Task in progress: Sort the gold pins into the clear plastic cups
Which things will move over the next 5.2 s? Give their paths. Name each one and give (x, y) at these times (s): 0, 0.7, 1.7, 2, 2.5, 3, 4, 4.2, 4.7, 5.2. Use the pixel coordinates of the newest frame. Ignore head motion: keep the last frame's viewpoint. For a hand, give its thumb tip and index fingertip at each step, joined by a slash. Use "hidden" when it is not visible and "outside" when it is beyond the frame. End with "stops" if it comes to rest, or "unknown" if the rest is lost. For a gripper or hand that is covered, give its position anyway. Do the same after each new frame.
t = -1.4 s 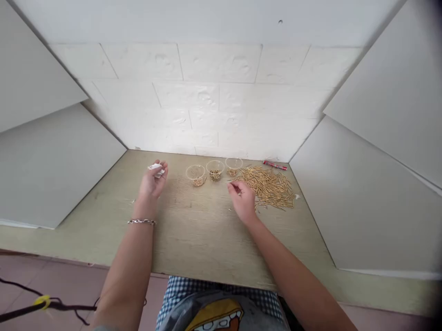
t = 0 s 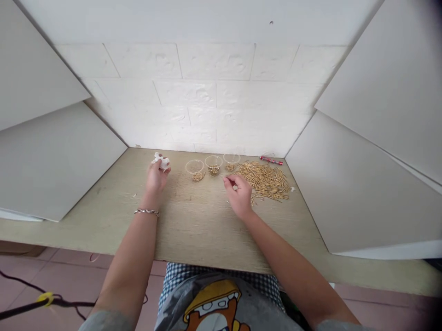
crumpled white tissue: (162, 162) (163, 162) (158, 166) (154, 163) (155, 167) (157, 168) hidden hidden (158, 161) (156, 160)
gold pin: (225, 176) (220, 178) (215, 182) (214, 183) (213, 183) stops
left hand: (162, 160)/(161, 157) (162, 156)/(169, 162) (159, 166)/(149, 156) (156, 159)/(156, 159) (157, 157)/(160, 164) (141, 154)/(157, 166) (147, 160)/(143, 170) (146, 161)/(141, 170) (160, 160)/(154, 157) (161, 160)/(157, 154)
right hand: (225, 180)/(223, 180) (221, 182)/(219, 183) (217, 186)/(215, 187) stops

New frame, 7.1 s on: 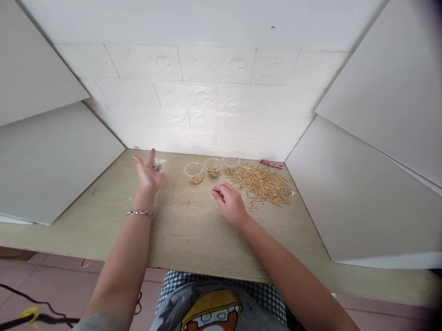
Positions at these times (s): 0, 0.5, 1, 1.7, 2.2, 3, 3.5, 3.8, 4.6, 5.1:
crumpled white tissue: (160, 164) (168, 170) stops
gold pin: (211, 189) (211, 190) (211, 190) (222, 180) (219, 181) (221, 180) (220, 183) stops
left hand: (131, 158)/(155, 153) (143, 159)/(145, 152) (154, 158)/(154, 154) (218, 176)/(216, 188) (219, 184)/(217, 190) (216, 182)/(215, 187) (217, 184)/(217, 186) stops
right hand: (214, 193)/(211, 194) (213, 193)/(211, 195) (213, 193)/(211, 195) (223, 182)/(221, 184) (221, 184)/(219, 186) (224, 182)/(220, 184) (223, 184)/(221, 185) stops

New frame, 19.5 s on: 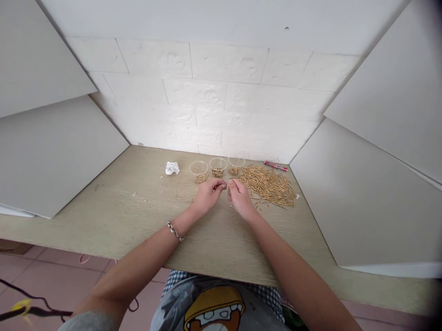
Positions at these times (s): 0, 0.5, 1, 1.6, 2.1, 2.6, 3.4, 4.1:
right hand: (229, 181)/(228, 190) (228, 184)/(231, 193) (227, 191)/(229, 198) (230, 187)/(232, 196) (232, 185)/(231, 195) stops

